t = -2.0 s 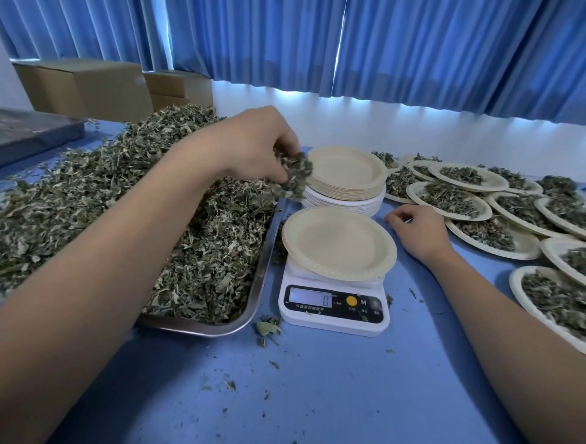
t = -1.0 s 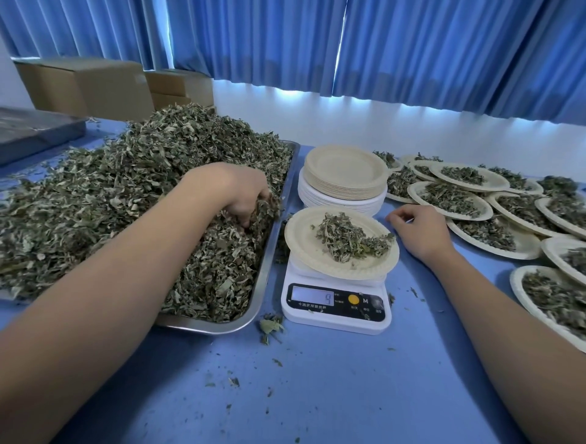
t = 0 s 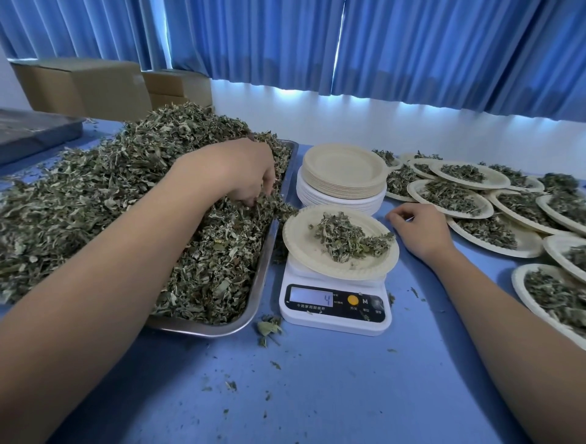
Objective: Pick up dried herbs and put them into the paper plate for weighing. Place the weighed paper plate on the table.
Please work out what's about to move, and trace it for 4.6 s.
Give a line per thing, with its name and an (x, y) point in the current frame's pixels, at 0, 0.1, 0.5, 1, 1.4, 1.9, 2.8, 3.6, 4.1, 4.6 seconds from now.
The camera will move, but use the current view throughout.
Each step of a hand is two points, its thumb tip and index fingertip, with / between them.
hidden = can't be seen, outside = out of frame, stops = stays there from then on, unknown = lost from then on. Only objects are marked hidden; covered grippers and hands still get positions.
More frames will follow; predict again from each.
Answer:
beige paper plate: (341, 242) (341, 242) (341, 242) (341, 242) (341, 242) (341, 242) (505, 220) (557, 170) (536, 181) (536, 181)
bunch of dried herbs: (266, 200) (267, 191) (329, 184) (323, 218) (323, 218) (323, 218) hidden hidden hidden hidden
left hand: (252, 199)/(268, 191) (253, 185)/(271, 180) (331, 201)/(343, 182) (261, 220)/(281, 195) (235, 219)/(245, 208) (295, 194)/(281, 203) (463, 207)/(462, 203) (523, 149)/(520, 156) (504, 146)/(507, 157) (410, 134)/(421, 145)
right hand: (394, 217)/(387, 223) (394, 216)/(388, 223) (394, 216)/(388, 223) (394, 216)/(388, 224) (393, 216)/(387, 223) (396, 208)/(387, 221) (560, 215)/(561, 222) outside (568, 156)/(568, 167) (416, 133)/(419, 143)

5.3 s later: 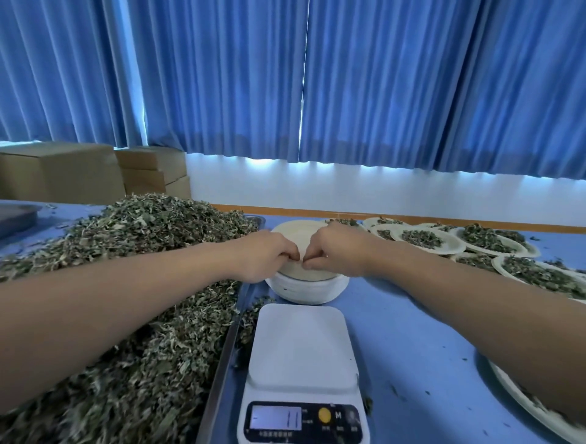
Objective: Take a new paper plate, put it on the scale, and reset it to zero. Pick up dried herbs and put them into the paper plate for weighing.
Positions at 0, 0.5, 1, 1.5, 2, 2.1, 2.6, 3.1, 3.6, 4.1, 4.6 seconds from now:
beige paper plate: (303, 240) (303, 239) (302, 236) (302, 301) (303, 333) stops
bunch of dried herbs: hidden hidden hidden hidden hidden hidden hidden hidden (213, 269) (239, 251) (296, 293)
left hand: (285, 253)/(299, 264) (288, 252)/(301, 258) (292, 251)/(298, 252) (290, 359)/(298, 347) (266, 320)/(275, 314) (233, 293)/(254, 272) (217, 325)/(215, 311) (218, 286)/(219, 277) (209, 277)/(220, 272) (229, 253)/(244, 249) (296, 291)/(304, 278)
right hand: (306, 261)/(320, 273) (306, 253)/(318, 259) (304, 248)/(308, 255) (312, 361)/(311, 354) (315, 356)/(318, 359) (336, 311)/(339, 327) (372, 291)/(365, 305) (370, 296)/(365, 311) stops

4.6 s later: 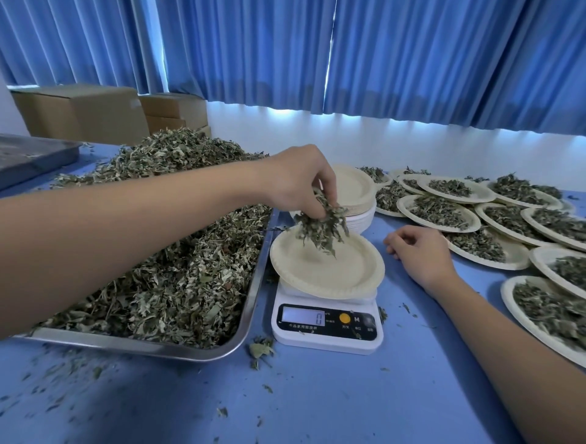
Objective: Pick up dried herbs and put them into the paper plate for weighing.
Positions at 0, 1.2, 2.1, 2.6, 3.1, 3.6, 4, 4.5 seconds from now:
bunch of dried herbs: (322, 224) (325, 258) (325, 258) (325, 258) (325, 258) (325, 258) hidden hidden
bunch of dried herbs: hidden hidden (265, 224) (261, 198) (328, 220) (328, 245) stops
left hand: (324, 217)/(332, 206) (230, 242)/(241, 231) (260, 230)/(274, 220) (250, 204)/(267, 198) (318, 218)/(337, 217) (269, 197)/(298, 196) (246, 265)/(252, 242) (240, 233)/(260, 227)

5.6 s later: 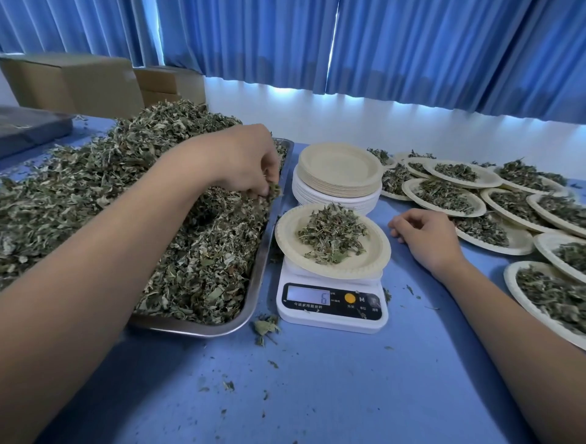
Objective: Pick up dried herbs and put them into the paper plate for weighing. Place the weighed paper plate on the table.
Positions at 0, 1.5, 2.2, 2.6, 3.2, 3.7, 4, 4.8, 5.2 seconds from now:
beige paper plate: (332, 241) (332, 241) (332, 241) (332, 241) (332, 241) (369, 222) (448, 195) outside outside
pinch of dried herbs: (270, 189) (303, 225) (303, 225) (303, 225) (303, 225) hidden hidden hidden hidden
left hand: (264, 191)/(271, 189) (232, 208)/(245, 203) (246, 201)/(256, 201) (251, 177)/(267, 180) (297, 203)/(283, 211) (336, 192)/(327, 192) (406, 158)/(401, 164) outside outside
right hand: (397, 218)/(390, 228) (398, 220)/(391, 228) (399, 220)/(391, 228) (397, 220)/(391, 229) (393, 209)/(389, 236) (399, 215)/(401, 222) (479, 187)/(483, 201) outside outside

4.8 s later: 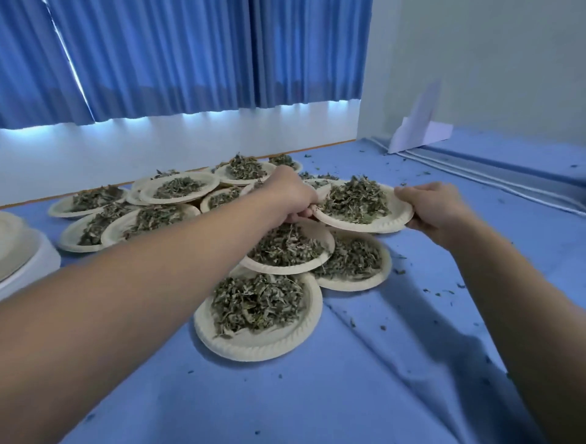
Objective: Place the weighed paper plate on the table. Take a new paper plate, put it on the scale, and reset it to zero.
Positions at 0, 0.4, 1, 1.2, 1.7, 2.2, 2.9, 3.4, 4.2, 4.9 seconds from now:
beige paper plate: (362, 208) (379, 224) (366, 228) (366, 228) hidden hidden hidden hidden hidden hidden
beige paper plate: (7, 238) (7, 238) (7, 238) (7, 238) (7, 238) outside outside outside outside outside
left hand: (314, 200)/(307, 202) (320, 202)/(323, 204) (330, 190)/(330, 202) (250, 202)/(256, 211) outside outside outside outside outside outside
right hand: (394, 190)/(393, 201) (417, 214)/(418, 226) (361, 188)/(358, 197) (268, 192)/(263, 200) outside outside outside outside outside outside

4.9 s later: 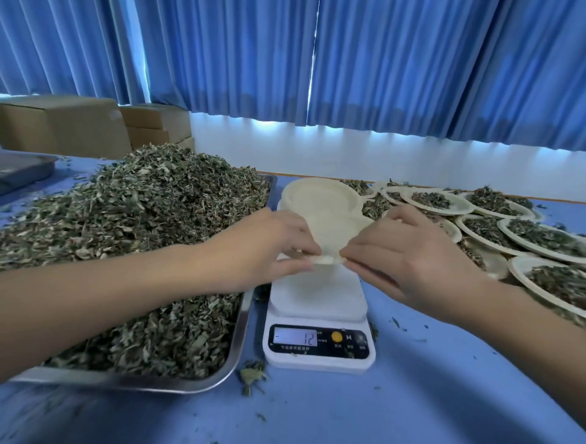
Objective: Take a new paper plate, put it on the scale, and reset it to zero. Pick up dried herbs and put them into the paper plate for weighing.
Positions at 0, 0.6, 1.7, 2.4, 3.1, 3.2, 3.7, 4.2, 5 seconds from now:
beige paper plate: (328, 238) (315, 272) stops
bunch of dried herbs: hidden hidden (234, 208) (321, 271) stops
pinch of dried herbs: hidden hidden hidden hidden hidden hidden (242, 277) (241, 238) (303, 262)
left hand: (316, 264)/(323, 252) (249, 247)/(250, 228) (243, 213)/(241, 215) (329, 212)/(324, 216) (239, 253)/(238, 254) (239, 252)/(240, 255) (231, 288)/(234, 280) (247, 244)/(252, 240) (245, 214)/(274, 213)
right hand: (350, 255)/(347, 247) (394, 236)/(387, 252) (383, 255)/(378, 266) stops

